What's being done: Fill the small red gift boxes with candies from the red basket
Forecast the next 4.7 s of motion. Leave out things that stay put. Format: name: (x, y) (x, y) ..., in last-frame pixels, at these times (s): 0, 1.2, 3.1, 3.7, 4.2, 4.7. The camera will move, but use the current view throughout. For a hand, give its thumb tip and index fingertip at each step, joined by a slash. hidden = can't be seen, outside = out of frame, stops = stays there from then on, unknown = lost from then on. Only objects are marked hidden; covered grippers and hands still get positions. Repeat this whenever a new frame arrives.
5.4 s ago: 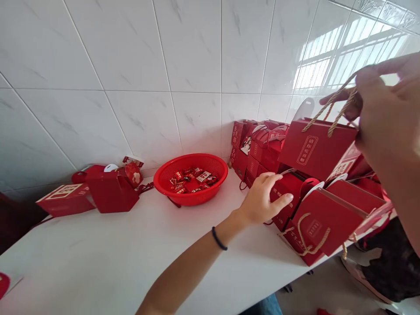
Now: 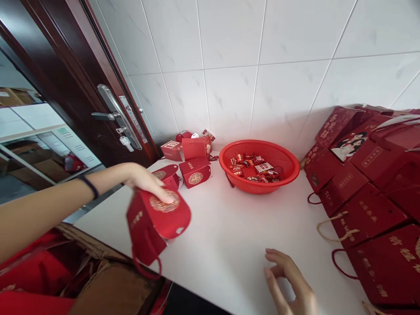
small red gift box with red cord handles: (154, 223) (248, 231) (252, 215) stops
handful of red wrapped candies: hidden hidden hidden hidden (272, 155) (284, 157)
left hand: (175, 203)/(168, 210) (261, 219)/(266, 219) (245, 186)/(250, 180) (257, 171)/(257, 169) (265, 157)/(258, 162) (258, 183)/(266, 180)
right hand: (268, 266)/(265, 257) (275, 214)/(267, 198) (268, 162)/(267, 161) (267, 161)/(267, 159) (272, 152)/(279, 157) (286, 148)/(287, 151)

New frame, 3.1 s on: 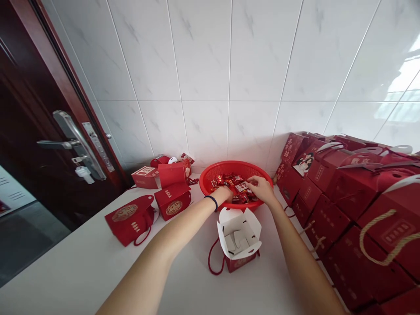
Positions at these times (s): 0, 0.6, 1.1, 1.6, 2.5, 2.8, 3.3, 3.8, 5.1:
handful of red wrapped candies: hidden hidden (250, 176) (260, 177) (260, 178) (257, 176) (256, 178) (253, 180) (256, 175)
red wrapped candy: hidden hidden hidden hidden hidden (239, 180) (235, 172) (241, 169) hidden
left hand: (228, 209)/(232, 202) (239, 192)/(238, 190) (244, 178)/(238, 183) (241, 204)/(247, 200) unknown
right hand: (247, 182)/(246, 182) (247, 182)/(246, 180) (250, 174)/(256, 178) (260, 169)/(261, 171) (261, 169)/(262, 172) (259, 169)/(260, 172) (256, 169)/(257, 173) (247, 174)/(253, 175) (248, 174)/(252, 170)

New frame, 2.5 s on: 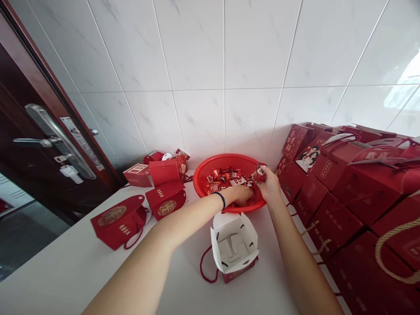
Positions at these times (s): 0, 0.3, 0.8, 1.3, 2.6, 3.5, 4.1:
handful of red wrapped candies: (259, 176) (256, 174) (254, 177) (251, 179) (254, 173) (262, 166) (236, 207)
red wrapped candy: hidden (237, 177) (232, 169) (237, 166) hidden hidden hidden
right hand: (260, 166)/(261, 169) (257, 166)/(259, 169) (254, 166)/(256, 170) (244, 172)/(251, 173) (245, 172)/(249, 167) (253, 164)/(255, 161) (233, 224)/(241, 221)

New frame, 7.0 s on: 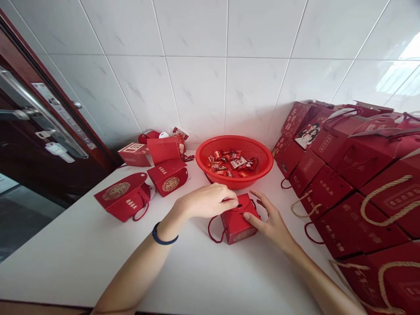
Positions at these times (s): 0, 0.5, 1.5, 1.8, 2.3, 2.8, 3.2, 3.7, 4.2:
small red gift box with red cord handles: (239, 220) (241, 220) (241, 220) (241, 220) (239, 221) (240, 221) (254, 220) stops
left hand: (238, 204)/(234, 210) (238, 207)/(233, 210) (241, 212)/(231, 207) (242, 210)/(230, 205) (239, 212)/(235, 200) (242, 195)/(250, 182) (250, 200)/(258, 182) (251, 229)/(257, 179) (253, 223)/(257, 203)
right hand: (245, 212)/(248, 191) (252, 203)/(257, 210) (255, 203)/(265, 211) (274, 201)/(275, 206) (251, 216)/(247, 209) (249, 213)/(244, 207) (246, 198)/(249, 197) (251, 192)/(250, 197) (255, 194)/(254, 203)

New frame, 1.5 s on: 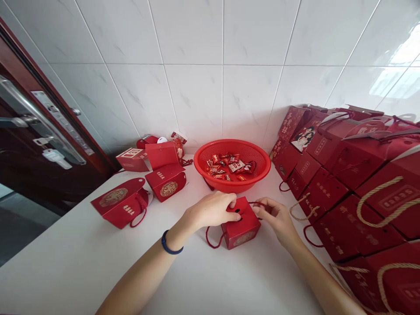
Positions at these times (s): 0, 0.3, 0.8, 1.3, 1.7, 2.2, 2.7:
small red gift box with red cord handles: (240, 225) (240, 225) (238, 225) (238, 226) (251, 224) stops
left hand: (240, 217)/(230, 212) (240, 214)/(229, 209) (237, 217)/(233, 204) (239, 200)/(247, 186) (247, 204)/(255, 186) (249, 234)/(254, 182) (252, 228)/(255, 207)
right hand: (253, 207)/(263, 215) (272, 204)/(273, 210) (249, 220)/(245, 213) (247, 217)/(242, 212) (243, 202)/(246, 201) (249, 196)/(248, 201) (253, 198)/(252, 207)

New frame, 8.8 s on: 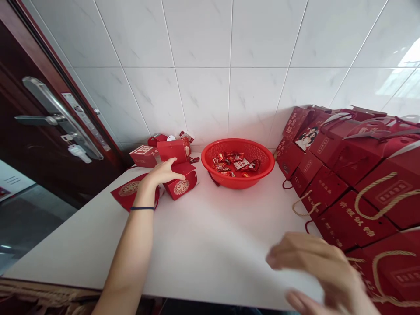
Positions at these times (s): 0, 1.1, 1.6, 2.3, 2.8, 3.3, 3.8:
small red gift box with gold emblem: (180, 181) (226, 213) (225, 206) stops
left hand: (185, 176)/(176, 158) (234, 195)/(235, 197) (207, 214)/(224, 181) (212, 211)/(219, 185) (226, 171)/(229, 170) (227, 175)/(228, 179) (226, 176)/(227, 179)
right hand: (275, 280)/(263, 264) (245, 199)/(234, 185) (236, 219)/(235, 191) (242, 214)/(235, 189) (249, 152)/(246, 153) (245, 173)/(238, 160) (237, 164)/(235, 157)

